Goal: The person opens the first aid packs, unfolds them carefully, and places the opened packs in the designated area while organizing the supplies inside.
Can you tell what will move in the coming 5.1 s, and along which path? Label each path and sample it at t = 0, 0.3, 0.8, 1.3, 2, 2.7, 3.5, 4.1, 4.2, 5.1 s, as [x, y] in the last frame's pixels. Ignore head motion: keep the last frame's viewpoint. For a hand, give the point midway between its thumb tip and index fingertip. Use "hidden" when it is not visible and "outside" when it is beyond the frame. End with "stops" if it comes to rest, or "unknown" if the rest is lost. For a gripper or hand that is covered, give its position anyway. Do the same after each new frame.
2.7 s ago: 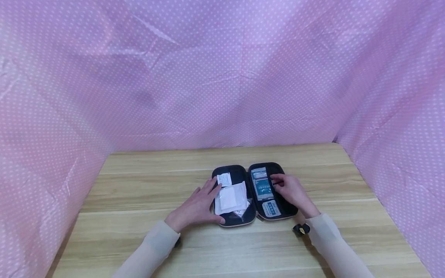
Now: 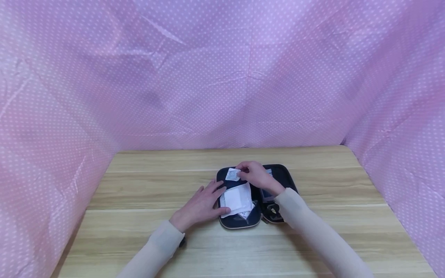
small white wipe packet: [234, 175] [239, 172] [251, 173] [266, 180] [284, 189] [294, 198] [295, 206] [292, 207] [292, 207] [284, 210]
right hand: [235, 174] [240, 171] [252, 170] [270, 175] [288, 186] [299, 197] [297, 205] [292, 207] [291, 207] [288, 207]

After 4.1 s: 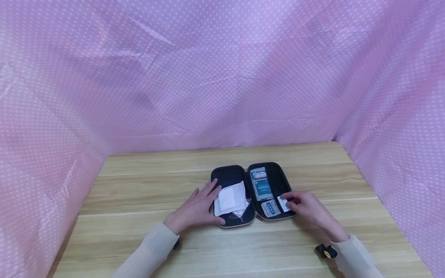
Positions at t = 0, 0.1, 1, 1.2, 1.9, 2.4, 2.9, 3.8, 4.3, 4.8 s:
small white wipe packet: [284, 203] [284, 204] [276, 207] [275, 207] [271, 208] [270, 207] [270, 207] [270, 207] [270, 207] hidden
right hand: [284, 203] [284, 203] [281, 204] [280, 205] [279, 203] [280, 201] [275, 189] [230, 203] [226, 211] [228, 210]

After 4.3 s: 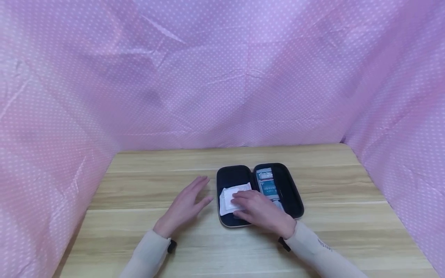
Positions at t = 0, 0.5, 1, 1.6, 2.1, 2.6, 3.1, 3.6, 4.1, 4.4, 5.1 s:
large white gauze packet: [235, 198] [237, 198] [239, 199] [238, 198] [235, 194] [234, 192] [234, 189] [234, 189] [234, 187] [233, 185] [233, 182]
left hand: [208, 189] [220, 184] stops
right hand: [231, 210] [234, 210] [236, 211] [235, 209] [231, 205] [230, 202] [231, 198] [231, 198] [231, 196] [232, 192] [233, 185]

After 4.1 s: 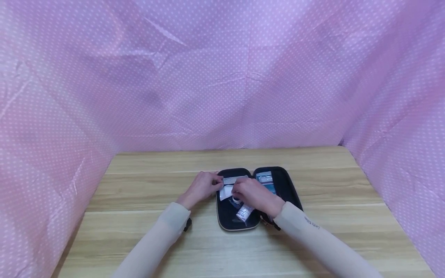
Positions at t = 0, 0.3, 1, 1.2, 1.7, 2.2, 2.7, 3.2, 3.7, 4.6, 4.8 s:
left hand: [221, 186] [221, 186] [222, 186] [222, 187] [222, 186] [222, 192] [222, 193] [230, 205] [231, 206] [223, 214] [224, 215]
right hand: [231, 197] [231, 193] [232, 187] [232, 187] [232, 187] [233, 189] [242, 187] [246, 201] [248, 204] [246, 204] [244, 206]

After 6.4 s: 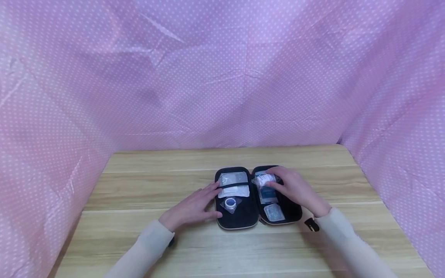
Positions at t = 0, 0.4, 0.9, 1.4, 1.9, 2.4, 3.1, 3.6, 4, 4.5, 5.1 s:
wrapped white tape roll: [230, 203] [230, 203] [230, 203] [230, 203] [230, 203] [230, 203] [230, 206] [230, 208] [236, 199] [239, 190] [237, 186]
right hand: [265, 180] [267, 176] [267, 179] [263, 178] [245, 189] [230, 198] [227, 205] [226, 203] [232, 192] [237, 184] [235, 179]

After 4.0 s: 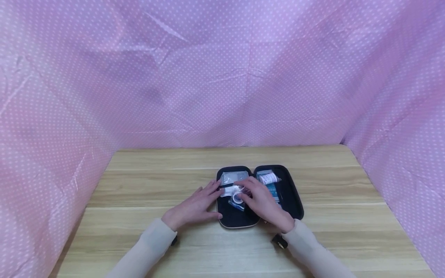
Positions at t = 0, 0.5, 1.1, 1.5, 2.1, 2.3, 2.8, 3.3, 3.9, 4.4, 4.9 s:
wrapped white tape roll: [238, 198] [241, 189] [239, 185] [235, 183] [231, 192] [231, 194] [230, 203] [228, 206] stops
left hand: [222, 205] [223, 209] [221, 204] [221, 201] [220, 202] [220, 202] [221, 201] [221, 201] [221, 201] [224, 198] [229, 197]
right hand: [234, 191] [239, 183] [237, 178] [234, 177] [229, 189] [229, 191] [227, 195] [227, 200] [226, 198] [235, 193] [258, 176]

